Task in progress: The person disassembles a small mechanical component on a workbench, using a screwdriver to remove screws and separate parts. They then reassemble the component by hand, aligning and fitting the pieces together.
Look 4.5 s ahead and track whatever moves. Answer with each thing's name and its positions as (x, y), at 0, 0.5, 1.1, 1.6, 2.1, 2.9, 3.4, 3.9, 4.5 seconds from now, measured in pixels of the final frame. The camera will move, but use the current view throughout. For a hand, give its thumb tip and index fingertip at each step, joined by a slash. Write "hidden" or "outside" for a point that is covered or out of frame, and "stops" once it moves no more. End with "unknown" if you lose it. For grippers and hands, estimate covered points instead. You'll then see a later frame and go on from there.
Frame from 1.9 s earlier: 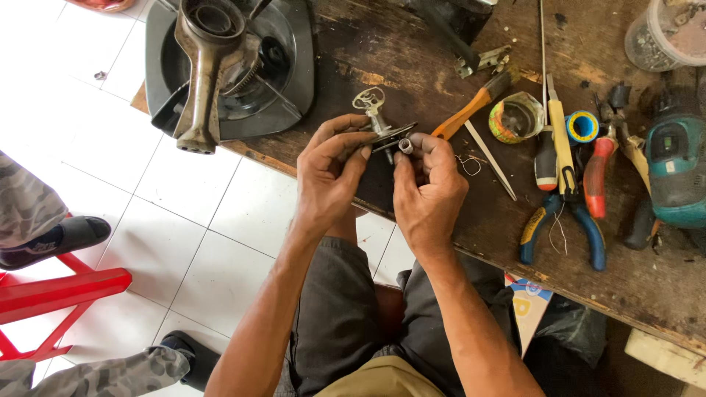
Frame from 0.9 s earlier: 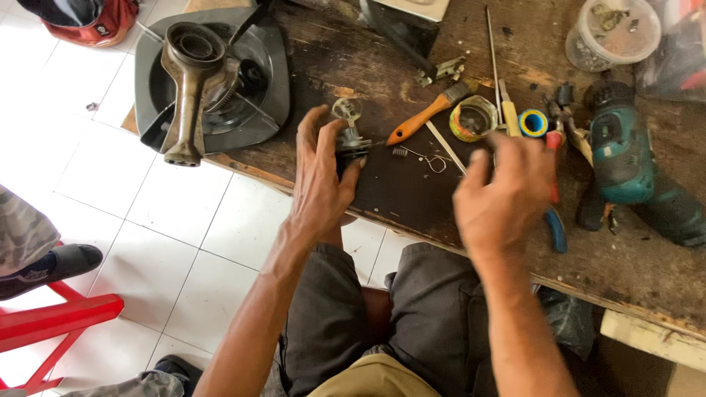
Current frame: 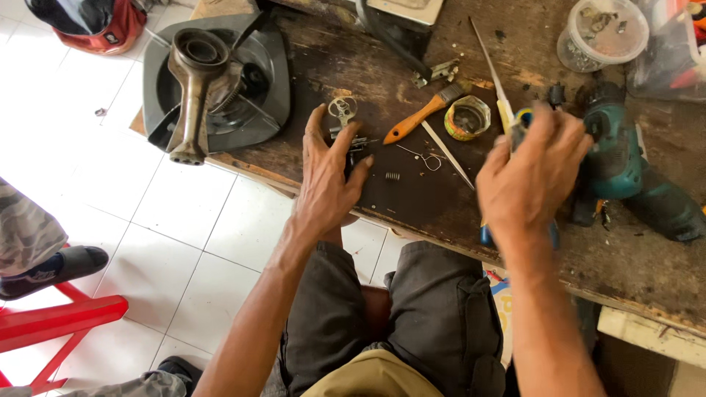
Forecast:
silver metal valve body: (344, 119) (328, 114) (327, 118) (328, 126) (331, 132) (328, 121) stops
metal bracket plate with valve stem: (357, 146) (339, 128) (339, 130) (340, 134) (344, 136) (347, 138) stops
small coil spring: (393, 176) (409, 151) (399, 109) stops
long screwdriver with black and white handle: (506, 114) (509, 113) (499, 100) (514, 99) (422, 233) (428, 236) (426, 226) (429, 235) (435, 232)
left hand: (368, 160)/(362, 128) (349, 135)/(344, 110) (344, 160)/(334, 110) (351, 145)/(345, 121) (355, 149)/(346, 118) (353, 151)/(350, 121) (344, 155)/(352, 122) (345, 159)/(354, 122) (350, 153)/(354, 120)
right hand: (503, 133)/(537, 107) (405, 155)/(409, 140) (483, 128)/(498, 115) (530, 142)/(538, 108) (452, 279)/(454, 260) (466, 285)/(454, 261) (445, 259)/(446, 240) (451, 274)/(432, 278) (447, 270)/(471, 271)

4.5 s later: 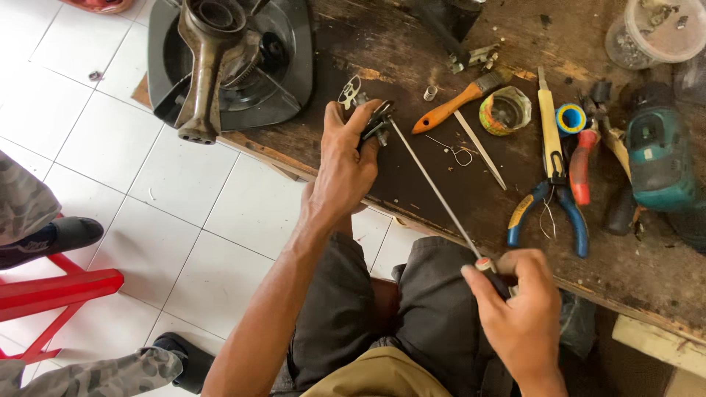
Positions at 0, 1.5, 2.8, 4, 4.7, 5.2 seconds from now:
metal bracket plate with valve stem: (377, 120) (380, 119) (373, 117) (390, 115) stops
long screwdriver with black and white handle: (461, 229) (478, 193) (654, 179) (463, 238) (458, 229) (462, 235)
left hand: (374, 138)/(382, 102) (382, 140)/(384, 99) (375, 137)/(372, 91) (384, 138)/(385, 100) stops
right hand: (470, 270)/(496, 272) (448, 183)/(469, 163) (644, 182)/(634, 174) (479, 272)/(481, 252) (473, 259)/(472, 237) (482, 258)/(460, 277)

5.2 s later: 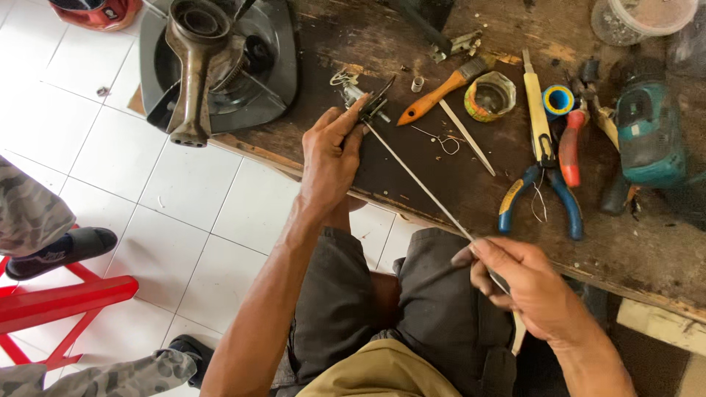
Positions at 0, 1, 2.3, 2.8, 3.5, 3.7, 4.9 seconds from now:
long screwdriver with black and white handle: (455, 223) (459, 193) (465, 177) (464, 177) (464, 179) (469, 178) (557, 142)
right hand: (475, 244)/(455, 265) (467, 204)/(464, 206) (443, 168)/(449, 168) (438, 160)/(438, 164) (427, 162)/(434, 157) (435, 162)/(445, 155) (386, 112)/(387, 110)

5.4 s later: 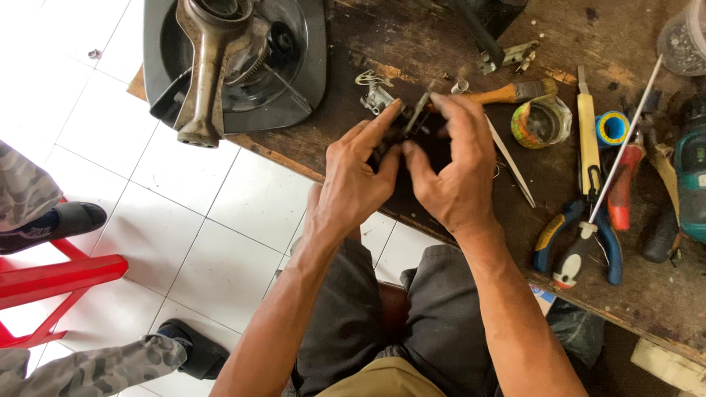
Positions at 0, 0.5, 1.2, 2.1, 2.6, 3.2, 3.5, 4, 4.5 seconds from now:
metal bracket plate with valve stem: (416, 115) (422, 113) (423, 118) (421, 117) (421, 117) (421, 117) (421, 117) (417, 113) (401, 106)
small coil spring: (460, 87) (460, 87) (460, 87) (457, 75) (378, 96) stops
left hand: (399, 148)/(398, 104) (387, 130)/(391, 98) (364, 102)/(370, 88) (358, 98)/(365, 82) (360, 99)/(366, 84) (361, 100)/(369, 86) (359, 99)/(367, 84) stops
right hand: (409, 139)/(431, 96) (408, 141)/(433, 116) (424, 148)/(448, 113) (458, 72)/(455, 59) (381, 100)/(382, 85) (449, 116)/(448, 111) (424, 141)/(432, 132) (422, 133)/(430, 129) (415, 126)/(419, 116)

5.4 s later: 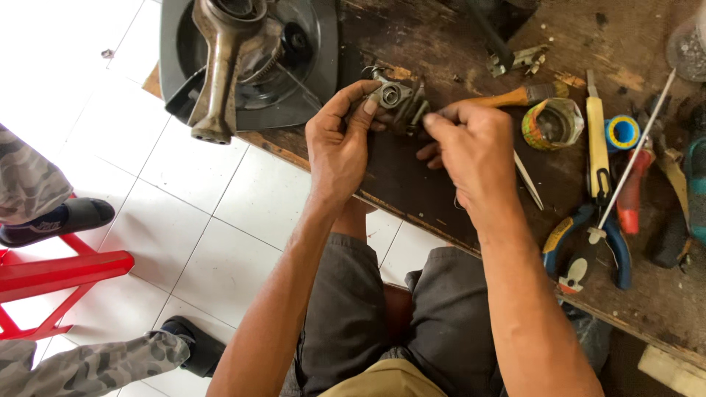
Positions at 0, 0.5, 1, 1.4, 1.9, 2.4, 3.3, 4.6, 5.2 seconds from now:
silver metal valve body: (388, 94) (393, 93) (388, 86) (387, 84) (391, 89) (398, 106) (406, 121) hidden hidden
metal bracket plate with valve stem: (411, 107) (422, 110) (409, 94) (410, 99) (413, 102) (427, 109) (421, 115) (423, 100) (421, 98)
left hand: (368, 100)/(375, 84) (374, 100)/(381, 83) (382, 106)/(385, 87) (380, 107)/(384, 90) (389, 112)/(394, 94) (395, 130)/(401, 116) (420, 137)/(374, 72) (431, 124)/(413, 73) (424, 119)/(397, 58)
right hand: (430, 118)/(426, 121) (437, 120)/(435, 125) (425, 112)/(420, 119) (424, 120)/(421, 126) (421, 112)/(423, 116) (425, 123)/(432, 99) (405, 106)/(418, 88) (428, 80)/(424, 76) (434, 111)/(426, 85)

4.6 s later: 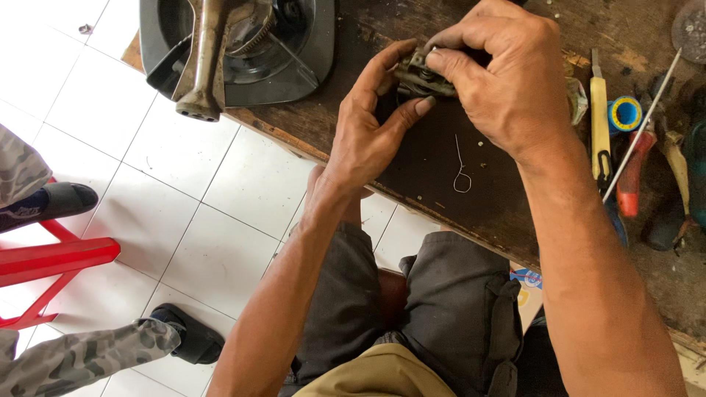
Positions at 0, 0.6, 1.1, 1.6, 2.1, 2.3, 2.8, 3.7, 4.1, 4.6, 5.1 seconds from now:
left hand: (432, 102)/(414, 46) (424, 97)/(398, 28) (430, 102)/(398, 27) (428, 106)/(412, 38) (430, 105)/(406, 34) (433, 105)/(406, 34) (432, 111)/(420, 48) (419, 86)/(423, 58) (429, 92)/(424, 57) (425, 92)/(420, 55) (424, 90)/(418, 54)
right hand: (430, 54)/(426, 49) (436, 88)/(427, 58) (434, 88)/(418, 54) (440, 91)/(424, 57) (437, 94)/(429, 53) (437, 92)/(428, 57) (434, 93)/(437, 61) (450, 100)/(446, 68) (453, 100)/(454, 63) (429, 68)/(457, 71) (431, 77)/(456, 69)

